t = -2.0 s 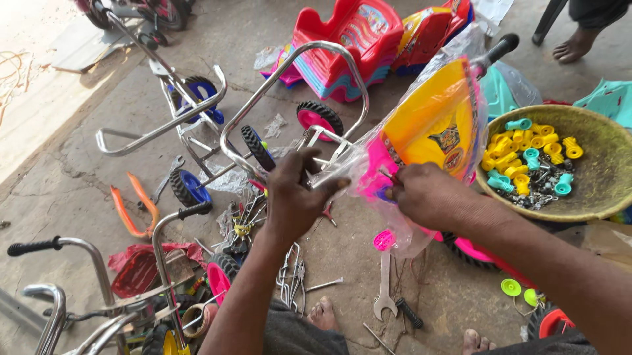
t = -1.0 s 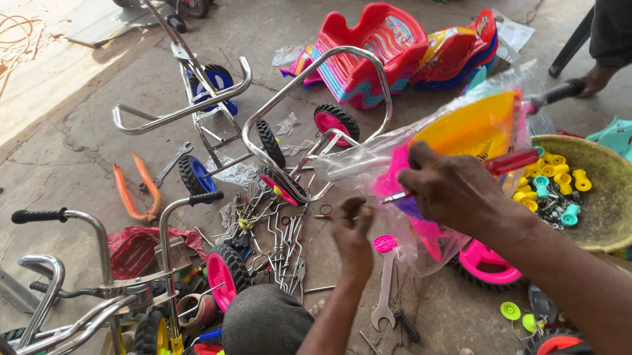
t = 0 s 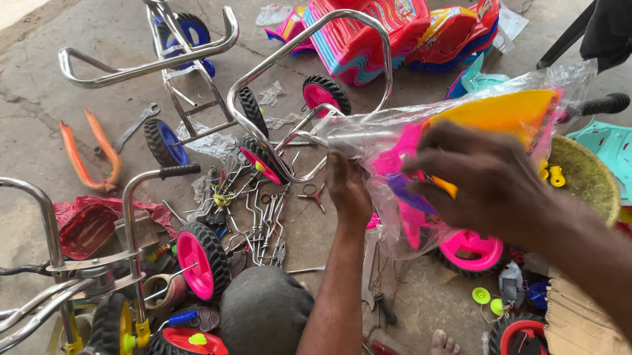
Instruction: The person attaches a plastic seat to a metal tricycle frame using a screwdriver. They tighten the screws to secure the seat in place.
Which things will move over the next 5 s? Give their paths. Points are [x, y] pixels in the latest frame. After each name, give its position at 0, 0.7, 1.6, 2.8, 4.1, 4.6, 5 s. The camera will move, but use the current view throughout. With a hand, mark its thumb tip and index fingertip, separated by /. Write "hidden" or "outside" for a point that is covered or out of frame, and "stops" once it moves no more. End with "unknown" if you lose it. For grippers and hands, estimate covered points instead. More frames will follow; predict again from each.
tricycle handlebar with plastic-wrapped yellow and pink basket: [469, 143] [459, 158] [476, 154] [499, 158] [465, 149] [457, 147] [464, 146]
left hand: [330, 160]/[347, 140] [351, 112]/[355, 105] [309, 166]/[319, 142] [394, 172]/[375, 176] [389, 164]/[362, 149] [384, 164]/[358, 154] [393, 172]/[362, 161]
right hand: [419, 191]/[417, 172] [381, 135]/[405, 113] [439, 199]/[450, 195] [436, 194]/[455, 167] [518, 149]/[524, 145] [541, 138]/[532, 126] [521, 142]/[515, 123]

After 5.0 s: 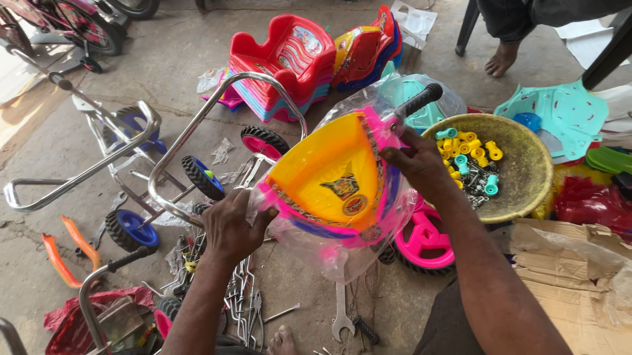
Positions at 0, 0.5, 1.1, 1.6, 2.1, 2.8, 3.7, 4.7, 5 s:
left hand: [279, 215]/[251, 212] [279, 218]/[261, 210] [283, 222]/[259, 212] [283, 224]/[256, 213] [282, 221]/[258, 212] [282, 221]/[254, 215] [267, 210]/[240, 208] [283, 216]/[254, 209] [283, 216]/[254, 211]
right hand: [383, 157]/[383, 139] [383, 156]/[384, 133] [385, 156]/[382, 132] [385, 155]/[382, 137] [383, 154]/[382, 135] [385, 157]/[383, 134] [376, 164]/[380, 138] [379, 145]/[392, 129] [385, 141]/[395, 130]

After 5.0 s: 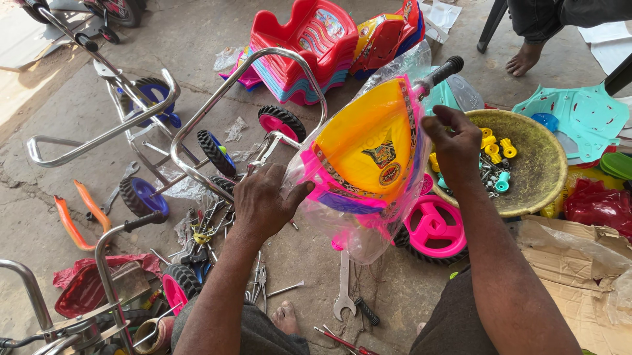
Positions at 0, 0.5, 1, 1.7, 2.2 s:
tricycle handlebar with plastic-wrapped yellow and pink basket: [368, 145] [369, 149] [373, 147] [368, 171] [370, 157]
left hand: [314, 187]/[284, 181] [313, 189]/[283, 184] [315, 188]/[282, 182] [317, 200]/[288, 185] [308, 187]/[289, 169]
right hand: [425, 121]/[433, 112] [553, 106]/[466, 119] [361, 320]/[356, 321] [346, 332]/[342, 329] [323, 351]/[327, 346]

